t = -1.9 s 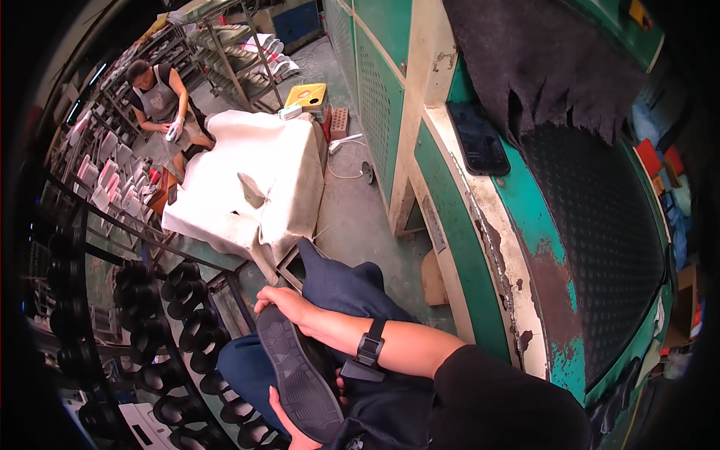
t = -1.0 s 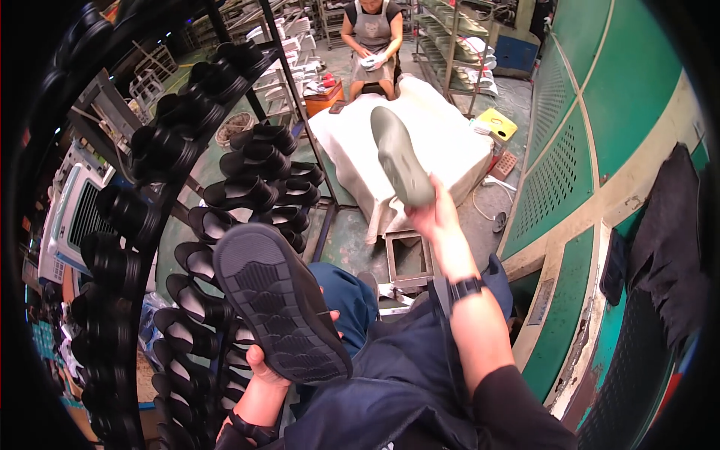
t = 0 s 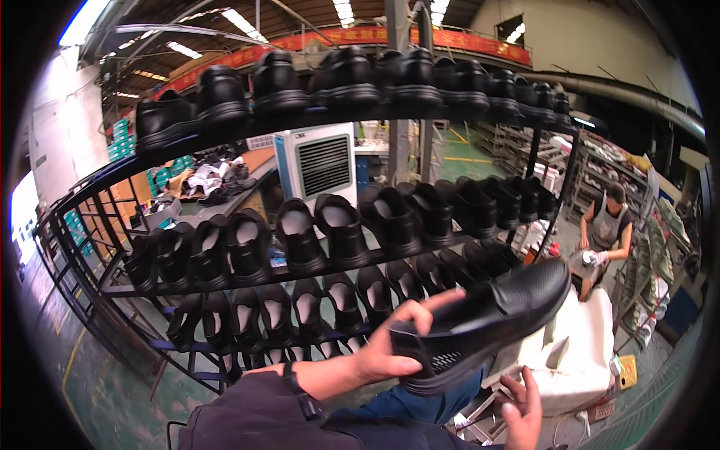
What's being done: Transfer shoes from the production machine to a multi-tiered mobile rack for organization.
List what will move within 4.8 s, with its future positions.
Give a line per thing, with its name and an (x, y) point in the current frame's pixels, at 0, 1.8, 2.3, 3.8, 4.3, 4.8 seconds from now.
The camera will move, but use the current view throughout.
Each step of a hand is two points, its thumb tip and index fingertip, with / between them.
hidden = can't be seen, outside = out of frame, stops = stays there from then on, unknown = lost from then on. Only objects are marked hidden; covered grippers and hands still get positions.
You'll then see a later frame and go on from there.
left hand: (417, 371)/(420, 334) (492, 334)/(512, 321) (470, 368)/(480, 357) (463, 361)/(476, 353) (493, 379)/(506, 375) outside
right hand: (507, 403)/(522, 372) (608, 417)/(618, 387) unknown

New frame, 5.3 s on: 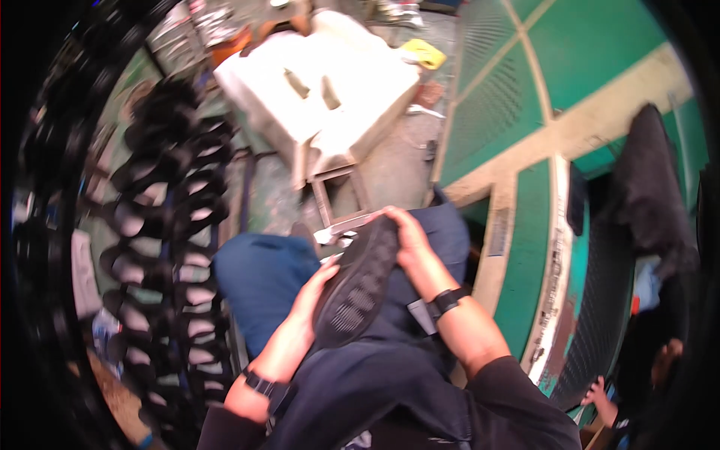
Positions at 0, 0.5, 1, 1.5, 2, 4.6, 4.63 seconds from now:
black leather slip-on shoe: (357, 281) (325, 298) (320, 312) (335, 282) (328, 291) outside hidden
left hand: (337, 270)/(346, 257) (316, 204)/(316, 197) (302, 222)/(317, 223) (310, 267)/(333, 273) (308, 308)/(322, 302) outside unknown
right hand: (386, 209)/(375, 216) (331, 221)/(320, 226) (312, 237)/(309, 239) (349, 192)/(330, 205) (348, 200)/(330, 204) (352, 268)/(319, 197) (358, 258)/(321, 193)

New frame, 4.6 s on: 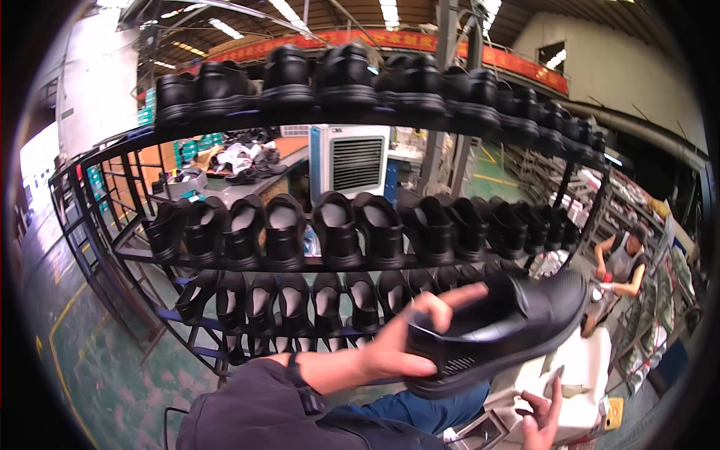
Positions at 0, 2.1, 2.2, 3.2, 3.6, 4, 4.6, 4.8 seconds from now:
black leather slip-on shoe: hidden hidden hidden outside outside outside (473, 443) (476, 445)
left hand: (430, 370)/(441, 325) (499, 445)/(508, 449) (497, 449)/outside (473, 443)/outside (513, 431)/(512, 439) (503, 435)/(505, 444) (466, 434)/(471, 449) (472, 435)/outside

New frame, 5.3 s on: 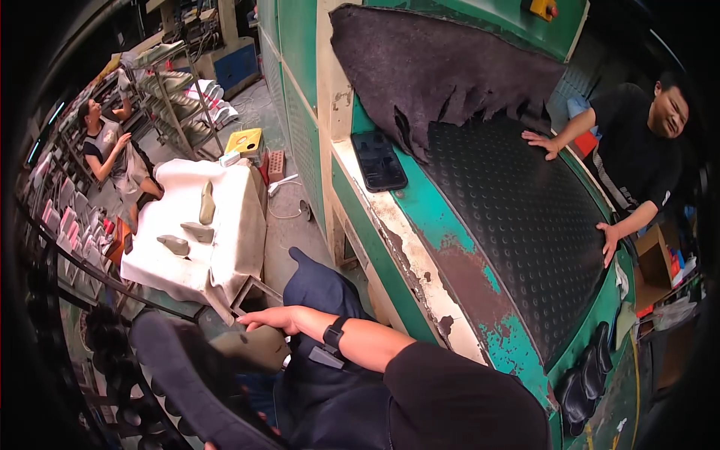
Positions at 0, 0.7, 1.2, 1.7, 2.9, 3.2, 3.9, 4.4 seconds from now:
black leather slip-on shoe: (202, 385) (201, 447) (219, 392) hidden hidden hidden hidden hidden
green plastic shoe last: (257, 345) (179, 201) (178, 225) stops
left hand: (199, 426)/(208, 370) outside/(206, 449) (231, 427)/(173, 394) unknown
right hand: (238, 318)/(241, 336) (185, 256)/(189, 248) (200, 361)/(193, 365) (212, 365)/(170, 328) (229, 329)/(215, 328) (233, 347)/(221, 337) (259, 328)/(255, 322) (249, 306)/(249, 297)

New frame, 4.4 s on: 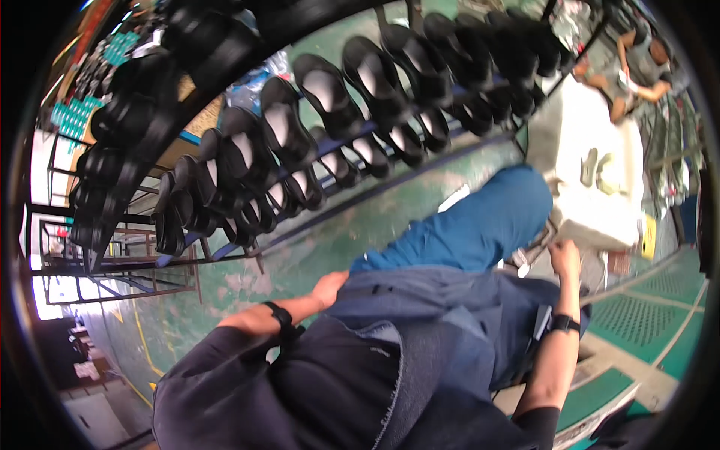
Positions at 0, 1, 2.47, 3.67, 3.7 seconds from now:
left hand: (349, 290)/(351, 278) (348, 290)/(357, 276) (366, 295)/(369, 286) (262, 304)/(268, 303) (250, 312)/(255, 310)
right hand: (550, 247)/(554, 246) (582, 242)/(587, 243) (539, 410)/(548, 404) (527, 421)/(541, 412) (531, 417)/(547, 408)

